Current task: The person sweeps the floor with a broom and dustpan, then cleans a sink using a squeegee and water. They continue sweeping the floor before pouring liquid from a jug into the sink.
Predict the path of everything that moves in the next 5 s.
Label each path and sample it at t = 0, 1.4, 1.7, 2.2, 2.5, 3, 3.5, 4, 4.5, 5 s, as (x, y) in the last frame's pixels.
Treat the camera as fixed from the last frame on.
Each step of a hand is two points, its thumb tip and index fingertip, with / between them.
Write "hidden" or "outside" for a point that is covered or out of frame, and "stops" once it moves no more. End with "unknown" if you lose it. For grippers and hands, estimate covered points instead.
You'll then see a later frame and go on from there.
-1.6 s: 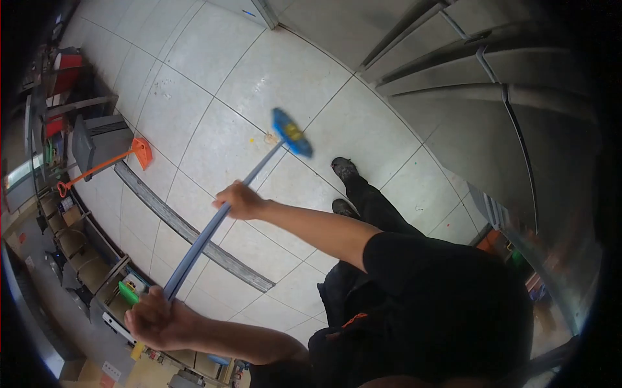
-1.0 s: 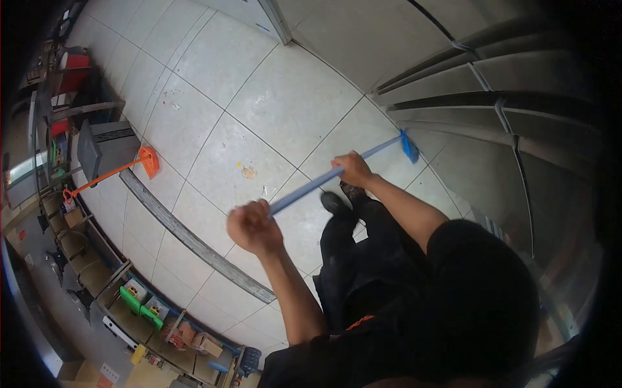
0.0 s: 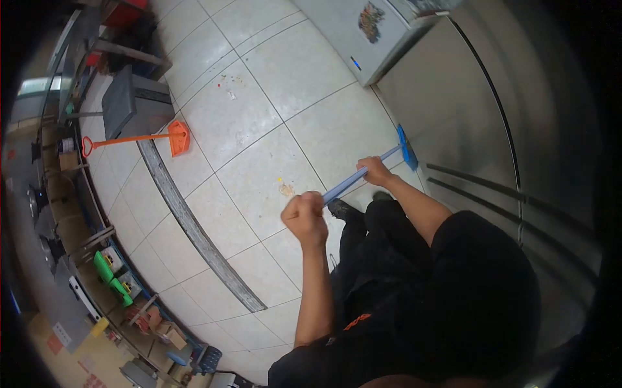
blue broom: (358, 176) (238, 43) (232, 53) outside outside outside (151, 12) (134, 55) (184, 2) (148, 46)
left hand: (297, 197)/(299, 210) (78, 120)/(99, 139) (130, 91)/(141, 103) (135, 23)/(145, 27) (127, 6)/(131, 11) outside (110, 16)/(115, 17) (71, 49)/(76, 46) (141, 27)/(146, 29) (87, 43)/(92, 44)
right hand: (353, 174)/(354, 173) (241, 101)/(240, 100) (239, 99)/(239, 98) (225, 23)/(224, 23) (201, 27)/(200, 26) outside (164, 30)/(165, 28) (145, 85)/(144, 84) (207, 13)/(206, 13) (169, 78)/(168, 75)

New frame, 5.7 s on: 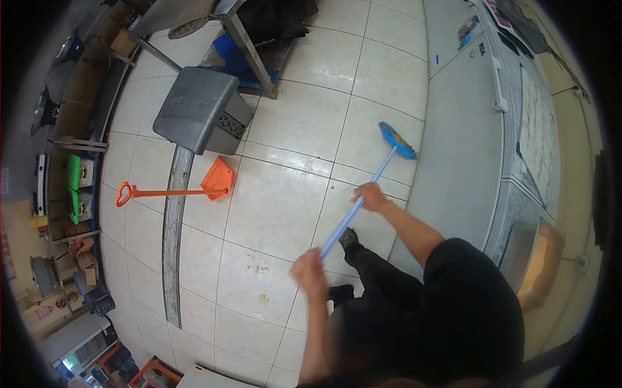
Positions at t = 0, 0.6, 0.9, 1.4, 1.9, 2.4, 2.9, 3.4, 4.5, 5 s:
blue broom: (362, 199) (245, 240) (290, 122) (416, 70) (400, 6) outside outside outside hidden outside
left hand: (302, 257)/(309, 269) outside (219, 290)/(242, 296) (342, 106)/(324, 111) (367, 16)/(360, 20) outside outside outside unknown
right hand: (348, 203)/(354, 200) (248, 264)/(242, 264) (295, 145)/(291, 132) (437, 103)/(434, 95) (409, 14)/(407, 12) outside outside outside outside outside

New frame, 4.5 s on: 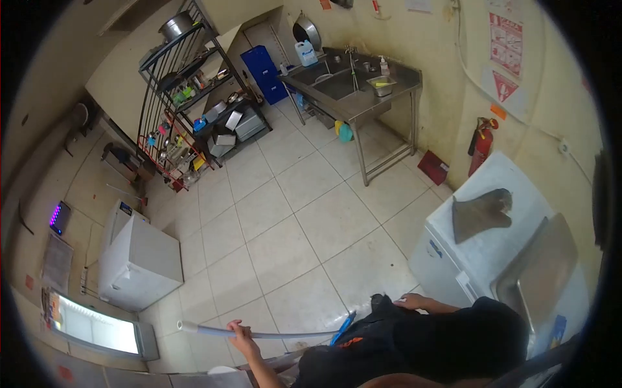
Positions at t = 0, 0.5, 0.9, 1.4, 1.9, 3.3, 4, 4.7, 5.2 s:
blue broom: (277, 336) (265, 247) (276, 172) (266, 130) (260, 103) (272, 88) (274, 88) (278, 85) (274, 88)
white squeegee: hidden hidden (333, 98) (333, 98) (337, 90) (336, 61) (321, 53) (328, 56) (328, 56)
left hand: (237, 322)/(242, 322) (252, 229)/(250, 228) (276, 175)/(282, 171) (275, 136)/(276, 138) (253, 99)/(254, 101) (269, 87)/(270, 87) (272, 88)/(273, 87) (281, 84)/(284, 84) (280, 87)/(282, 87)
right hand: (392, 305)/(400, 299) (340, 221)/(339, 218) (315, 152)/(322, 156) (326, 88)/(329, 91) (334, 94)/(338, 93) (338, 59)/(341, 58) (321, 50)/(326, 49) (295, 44)/(301, 40) (295, 42)/(299, 40)

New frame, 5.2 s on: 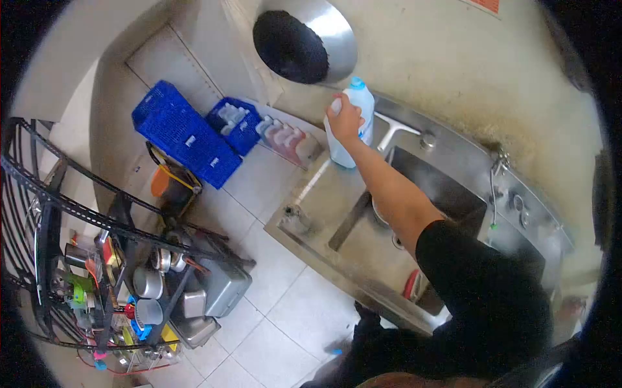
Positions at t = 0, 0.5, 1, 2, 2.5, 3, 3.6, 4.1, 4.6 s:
blue broom: (335, 351) (357, 349) (381, 360) (387, 363) (382, 356) (379, 345) (386, 337) stops
plastic jug of blue cleaner: (351, 126) (498, 256) (510, 322) (528, 313) (538, 305) (497, 312) (487, 286) (494, 278) (492, 273)
left hand: (349, 340)/(352, 334) (369, 348)/(371, 345) (394, 358)/(393, 357) (402, 358)/(399, 356) (384, 348)/(383, 346) (376, 338)/(376, 337) (380, 331)/(380, 331) (381, 325)/(381, 324) (380, 326)/(380, 325)
right hand: (328, 111)/(340, 95) (528, 220)/(526, 205) (512, 299)/(511, 294) (516, 298)/(517, 289) (518, 292)/(518, 284) (495, 292)/(498, 287) (498, 258)/(498, 249) (506, 258)/(507, 247) (505, 249)/(506, 239)

